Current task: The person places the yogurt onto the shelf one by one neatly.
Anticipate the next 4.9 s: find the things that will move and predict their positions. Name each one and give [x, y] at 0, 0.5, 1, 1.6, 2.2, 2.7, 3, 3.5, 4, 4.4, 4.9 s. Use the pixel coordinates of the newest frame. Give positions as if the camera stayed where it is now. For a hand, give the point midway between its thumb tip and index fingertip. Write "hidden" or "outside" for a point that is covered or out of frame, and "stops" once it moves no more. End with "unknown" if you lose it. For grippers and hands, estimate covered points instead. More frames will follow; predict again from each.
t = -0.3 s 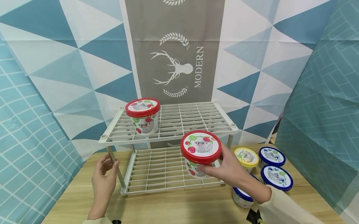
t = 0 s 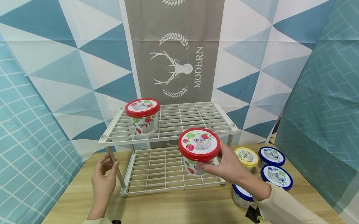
red-lidded strawberry yogurt tub: [199, 151] [195, 143] [192, 136] [188, 129] [186, 124] [184, 121] [182, 120] [181, 118] [179, 117] stops
right hand: [198, 152] [195, 144] [191, 137] [186, 129] [185, 125] [184, 121] [181, 120] [179, 118] [177, 117] stops

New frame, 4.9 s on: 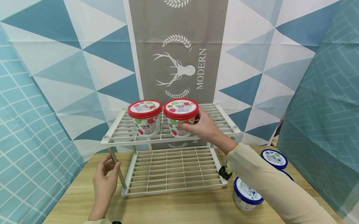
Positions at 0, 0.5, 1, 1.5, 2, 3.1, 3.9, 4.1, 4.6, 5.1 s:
right hand: [179, 117] [179, 117] [178, 116] [177, 115] [177, 115] [177, 118] [176, 120] [178, 119] [195, 118] [214, 125]

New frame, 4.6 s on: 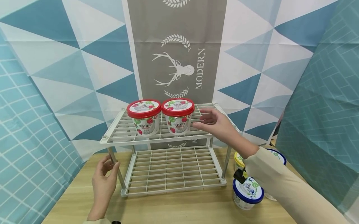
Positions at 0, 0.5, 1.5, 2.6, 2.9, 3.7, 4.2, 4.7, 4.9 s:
right hand: [194, 117] [213, 125] [249, 157] [255, 182] [254, 187] [251, 194] stops

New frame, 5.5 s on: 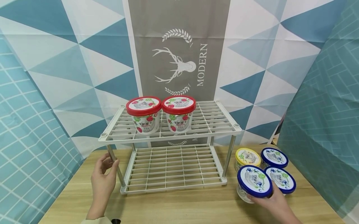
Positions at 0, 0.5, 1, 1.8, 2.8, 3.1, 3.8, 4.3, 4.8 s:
blue-lidded blueberry yogurt tub: [254, 185] [258, 176] [261, 169] [267, 155] [265, 138] [265, 133] [262, 124] [255, 121] [249, 118]
right hand: [256, 187] [259, 179] [262, 171] [268, 155] [265, 137] [265, 132] [261, 124] [254, 119] [247, 116]

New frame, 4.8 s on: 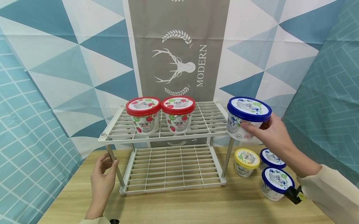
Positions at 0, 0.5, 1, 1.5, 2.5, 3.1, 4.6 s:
blue-lidded blueberry yogurt tub: [247, 118] [238, 115] [233, 112] [227, 111] [220, 113] [218, 113] [216, 113]
right hand: [246, 116] [237, 111] [231, 108] [225, 108] [218, 109] [216, 110] [214, 112]

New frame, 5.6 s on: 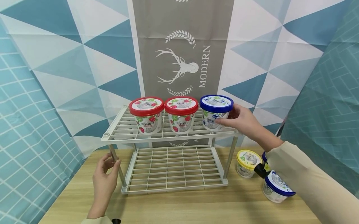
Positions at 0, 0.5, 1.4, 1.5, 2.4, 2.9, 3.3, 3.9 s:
right hand: [216, 115] [219, 115] [220, 114] [223, 113] [255, 126] [273, 143] [283, 159] [296, 174]

